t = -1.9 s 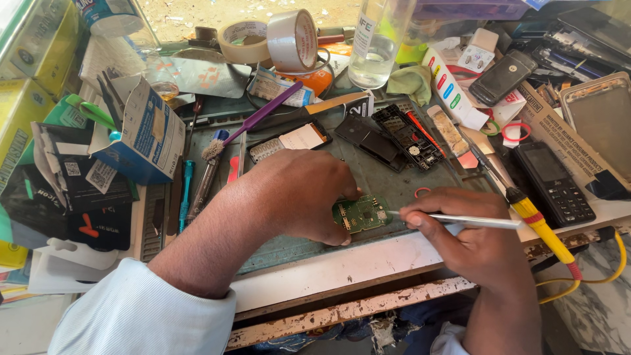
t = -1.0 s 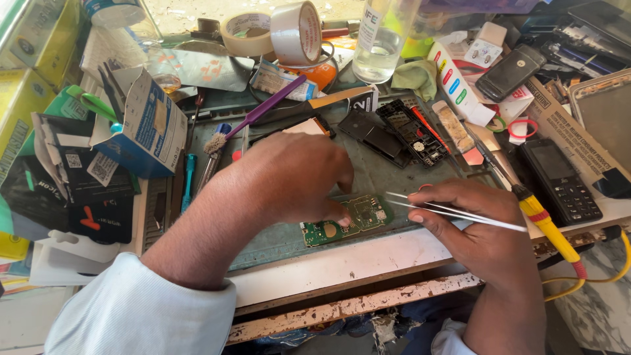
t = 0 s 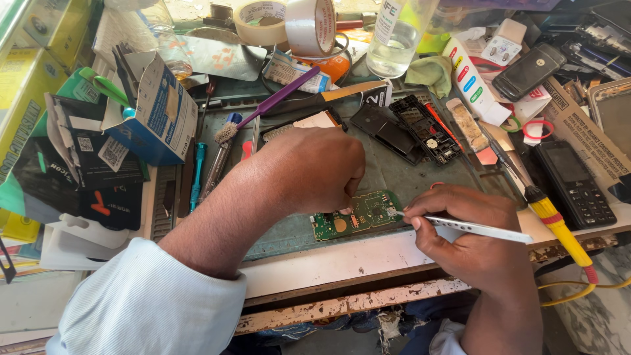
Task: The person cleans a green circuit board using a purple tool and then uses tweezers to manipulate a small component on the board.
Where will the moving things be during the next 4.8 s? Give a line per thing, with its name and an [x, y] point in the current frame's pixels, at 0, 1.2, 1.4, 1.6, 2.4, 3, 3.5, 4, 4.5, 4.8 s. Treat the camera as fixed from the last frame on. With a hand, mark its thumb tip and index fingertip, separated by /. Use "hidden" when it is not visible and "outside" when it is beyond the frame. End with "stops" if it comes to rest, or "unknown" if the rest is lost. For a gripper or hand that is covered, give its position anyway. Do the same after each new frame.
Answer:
silver metal tweezers: [463, 226] [468, 223] [468, 221] [470, 223] [469, 220] [465, 216] [464, 215] [468, 217] stops
right hand: [415, 220]/[415, 212] [421, 217]/[420, 210] [420, 219]/[419, 211] [419, 218]/[420, 210] [417, 218]/[418, 211] [420, 214]/[417, 203] [418, 213]/[417, 202] [420, 213]/[419, 204] [421, 212]/[423, 200] [423, 211]/[422, 199]

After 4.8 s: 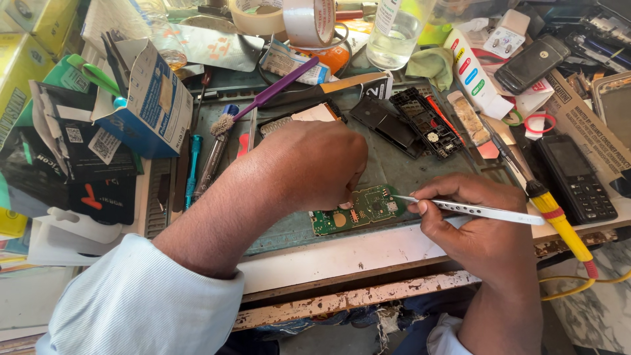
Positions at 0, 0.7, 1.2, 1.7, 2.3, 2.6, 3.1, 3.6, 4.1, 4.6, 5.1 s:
silver metal tweezers: [468, 209] [461, 210] [457, 208] [453, 208] [454, 212] [454, 213] [453, 213] [457, 217] [443, 231] stops
left hand: [337, 195]/[335, 188] [334, 205]/[367, 191] [332, 204]/[363, 189] stops
right hand: [421, 206]/[420, 194] [418, 207]/[416, 194] [413, 206]/[412, 192] [411, 206]/[411, 192] [408, 207]/[410, 195] [409, 206]/[410, 194] [408, 207]/[409, 196] [410, 209]/[413, 199] [398, 212]/[405, 202] stops

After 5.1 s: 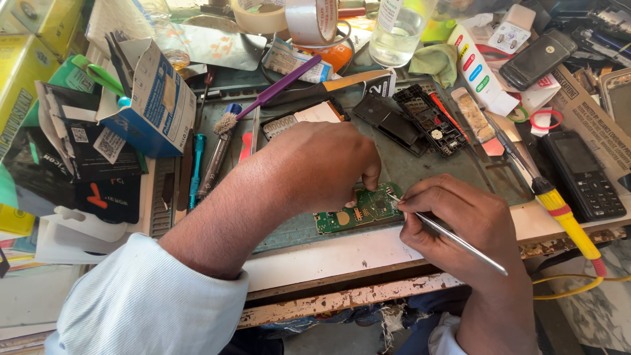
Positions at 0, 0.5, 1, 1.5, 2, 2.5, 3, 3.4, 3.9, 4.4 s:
left hand: [341, 205]/[365, 189] [344, 203]/[361, 186] [342, 192]/[363, 188] [339, 195]/[360, 189] stops

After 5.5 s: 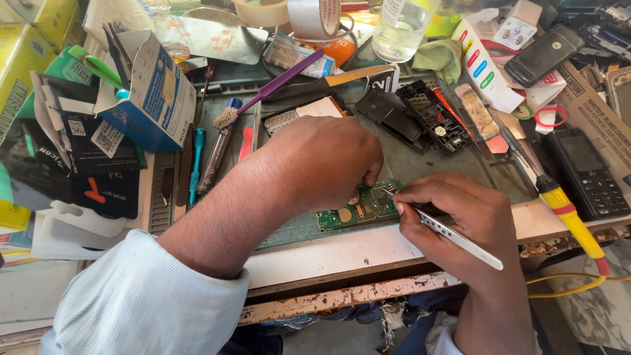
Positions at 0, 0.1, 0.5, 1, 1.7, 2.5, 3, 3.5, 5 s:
silver metal tweezers: [444, 230] [445, 227] [450, 223] [445, 223] [452, 227] [457, 229] [462, 230] [465, 232] [475, 234]
right hand: [402, 210]/[404, 194] [401, 208]/[403, 192] [399, 207]/[401, 193] [399, 212]/[399, 195] [398, 213]/[400, 199] [404, 216]/[406, 204] [405, 219]/[407, 207] [410, 225]/[409, 211] [417, 226]/[420, 214]

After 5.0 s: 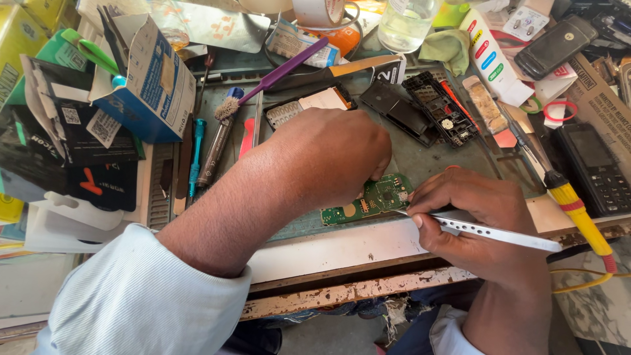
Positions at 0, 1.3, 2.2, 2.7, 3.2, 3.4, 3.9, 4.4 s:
silver metal tweezers: [476, 229] [471, 205] [472, 203] [469, 201] [473, 198] stops
left hand: [348, 173]/[364, 176] [340, 186]/[363, 182] [350, 178]/[363, 179] [353, 181]/[364, 177] stops
right hand: [418, 220]/[422, 209] [420, 199]/[428, 183] [419, 195]/[425, 181] [418, 190]/[423, 178] [420, 187]/[426, 182] stops

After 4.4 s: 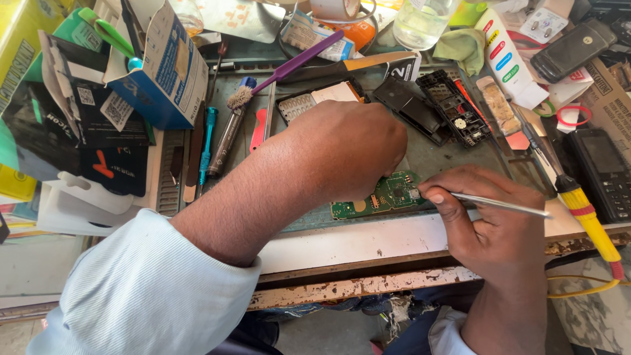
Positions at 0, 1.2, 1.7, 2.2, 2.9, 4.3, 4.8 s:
silver metal tweezers: [480, 199] [490, 198] [487, 200] [494, 199] [494, 196] [493, 201] [485, 205]
right hand: [427, 187]/[430, 184] [433, 190]/[436, 190] [432, 190]/[434, 189] [435, 193]/[436, 193] [435, 191]/[433, 193] [432, 199]/[432, 203] [426, 203]/[428, 204]

